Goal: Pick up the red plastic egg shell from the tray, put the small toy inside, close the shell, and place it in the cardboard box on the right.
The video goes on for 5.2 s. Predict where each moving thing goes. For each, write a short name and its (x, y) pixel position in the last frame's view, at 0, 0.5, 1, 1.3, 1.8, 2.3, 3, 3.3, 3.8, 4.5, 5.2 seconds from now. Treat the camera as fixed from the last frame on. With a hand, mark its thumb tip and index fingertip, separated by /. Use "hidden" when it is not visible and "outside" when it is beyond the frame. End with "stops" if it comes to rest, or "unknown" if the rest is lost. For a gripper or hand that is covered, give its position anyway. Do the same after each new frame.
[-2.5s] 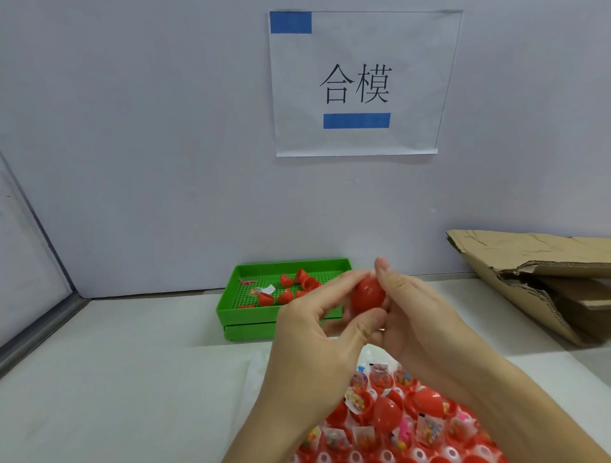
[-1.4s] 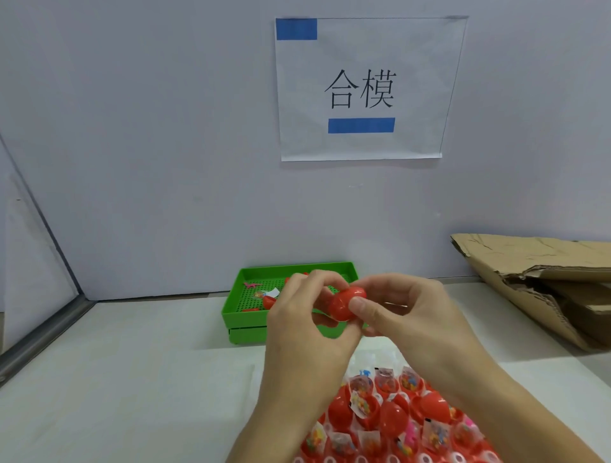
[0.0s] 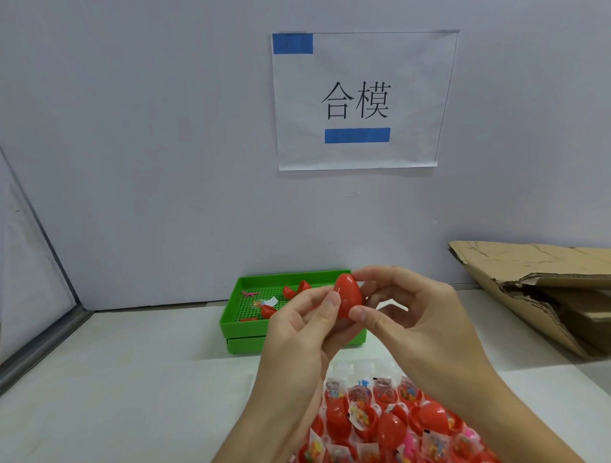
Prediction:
red plastic egg: (347, 294) (351, 297) (455, 238) (533, 262) (533, 262) hidden hidden hidden hidden hidden hidden
left hand: (336, 292)/(354, 287) (349, 301)/(345, 300) (365, 307)/(350, 301) (371, 311)/(363, 313) (338, 326)/(347, 347) (322, 335)/(329, 351) (262, 401)/(298, 374) (264, 404)/(302, 374) (277, 414)/(301, 385) (282, 410)/(304, 393) (285, 403)/(299, 389)
right hand: (345, 313)/(349, 284) (340, 309)/(340, 286) (452, 231)/(446, 233) (477, 247)/(471, 244) (414, 311)/(405, 322) (401, 337)/(393, 348) (396, 339)/(387, 349) (395, 339)/(384, 347) stops

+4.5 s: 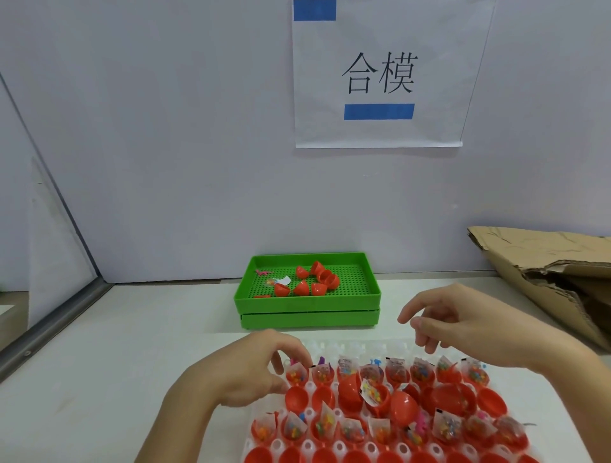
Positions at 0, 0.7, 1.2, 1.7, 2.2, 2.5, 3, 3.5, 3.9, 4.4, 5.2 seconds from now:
red plastic egg with pink toy: (297, 385) (295, 384) (322, 347) (350, 326) (373, 300) (383, 306) (400, 314) (407, 317) (402, 317) (399, 310) (397, 308)
left hand: (295, 383)/(316, 368) (297, 376)/(312, 364) (323, 337)/(325, 331) (357, 321)/(346, 316) (367, 313)/(356, 293) (381, 324)/(370, 299) (396, 330)/(394, 303) (401, 332)/(396, 307) (409, 326)/(403, 304) (395, 311)/(394, 306) (398, 309)/(409, 297)
right hand: (411, 319)/(397, 327) (409, 319)/(395, 327) (395, 312)/(381, 321) (360, 329)/(349, 307) (384, 306)/(369, 280) (406, 300)/(386, 277) (385, 304)/(381, 304) (395, 311)/(380, 304) (389, 311)/(376, 307) (398, 301)/(383, 287) (386, 306)/(380, 311)

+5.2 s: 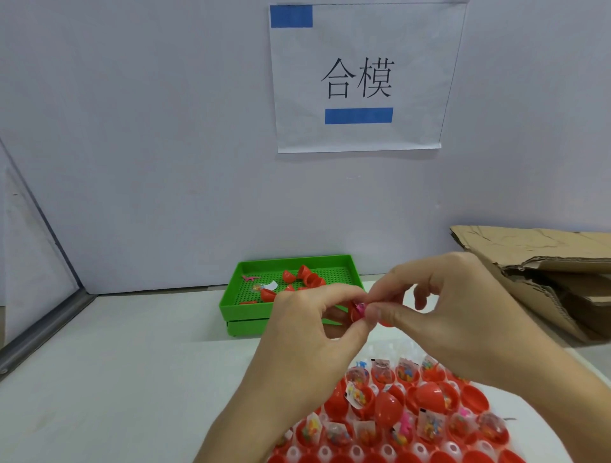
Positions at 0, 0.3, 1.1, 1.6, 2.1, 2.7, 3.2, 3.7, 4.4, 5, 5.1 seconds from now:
red plastic egg with pink toy: (363, 312) (365, 307) (370, 291) (371, 291) (370, 290) (370, 289) (364, 290) (363, 284) stops
left hand: (377, 311)/(387, 299) (378, 310)/(384, 293) (366, 300)/(368, 287) (376, 307)/(365, 275) (375, 302)/(375, 287) (378, 297)/(371, 271) (368, 296)/(372, 279) (372, 302)/(377, 266) (375, 303)/(372, 273) (370, 294)/(371, 274) (374, 293)/(372, 269)
right hand: (364, 308)/(358, 314) (368, 299)/(363, 301) (399, 299)/(378, 264) (386, 306)/(371, 273) (385, 306)/(372, 273) (385, 307)/(372, 275) (378, 310)/(362, 271) (373, 299)/(365, 266) (377, 311)/(364, 274) (376, 300)/(366, 266) (377, 300)/(365, 266)

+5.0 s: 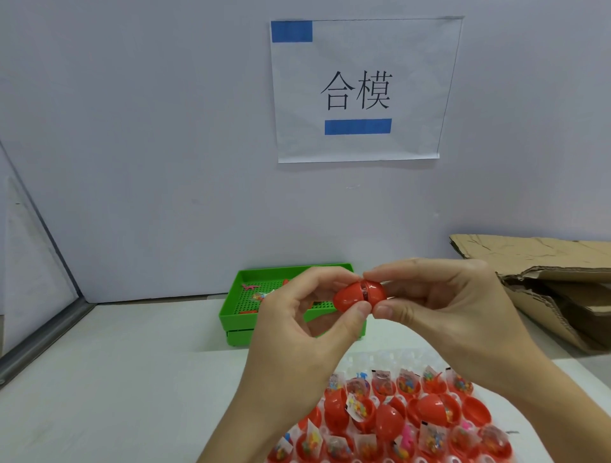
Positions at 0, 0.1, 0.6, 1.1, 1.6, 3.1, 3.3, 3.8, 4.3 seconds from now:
red plastic egg with pink toy: (360, 297) (360, 297) (357, 298) (359, 298) (358, 302) (349, 303) (348, 306) (336, 292) (359, 287)
left hand: (370, 306)/(371, 286) (374, 305)/(372, 281) (373, 315)/(363, 278) (368, 318)/(369, 276) (366, 314)/(370, 281) (371, 320)/(381, 300) (364, 322)/(368, 285) (354, 300)/(357, 277) (351, 307)/(358, 275)
right hand: (376, 312)/(366, 278) (377, 312)/(365, 278) (373, 316)/(360, 282) (371, 308)/(366, 281) (367, 310)/(360, 283) (353, 308)/(353, 290) (350, 309)/(350, 283) (366, 284)/(352, 279) (351, 308)/(345, 266)

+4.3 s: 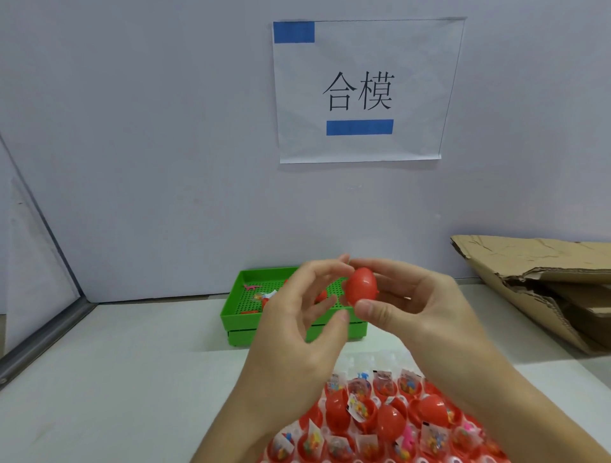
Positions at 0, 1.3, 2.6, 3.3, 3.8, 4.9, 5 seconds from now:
left hand: (354, 308)/(360, 275) (351, 312)/(357, 283) (381, 329)/(379, 268) (345, 314)/(368, 263) (358, 318)/(375, 276) (361, 296)/(357, 288) (336, 282)/(353, 281)
right hand: (353, 308)/(347, 267) (348, 303)/(345, 283) (352, 313)/(335, 296) (356, 293)/(323, 299) (362, 284)/(324, 310) (369, 285)/(350, 277) (368, 284)/(351, 275)

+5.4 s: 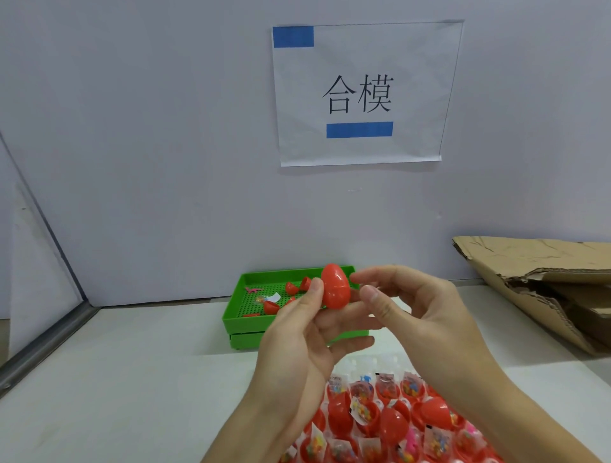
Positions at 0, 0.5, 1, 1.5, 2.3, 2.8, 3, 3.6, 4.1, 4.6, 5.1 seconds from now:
red plastic egg with pink toy: hidden hidden hidden hidden (477, 247) (543, 248) (543, 248) hidden hidden hidden hidden
left hand: (322, 280)/(362, 291) (381, 309)/(361, 294) (360, 291)/(356, 273) (352, 288)/(358, 282) (321, 274)/(335, 283) (334, 283)/(346, 291) (323, 299)/(339, 309) (298, 354)/(313, 358) (328, 394)/(285, 412) (327, 404)/(295, 399) (285, 369)/(270, 377)
right hand: (363, 290)/(349, 280) (357, 288)/(346, 279) (375, 281)/(348, 274) (363, 283)/(349, 287) (462, 244)/(447, 252) (444, 267)/(424, 264) (411, 284)/(398, 289) (392, 340)/(381, 348) (388, 342)/(378, 348) (361, 357)/(353, 367) (318, 375)/(300, 355)

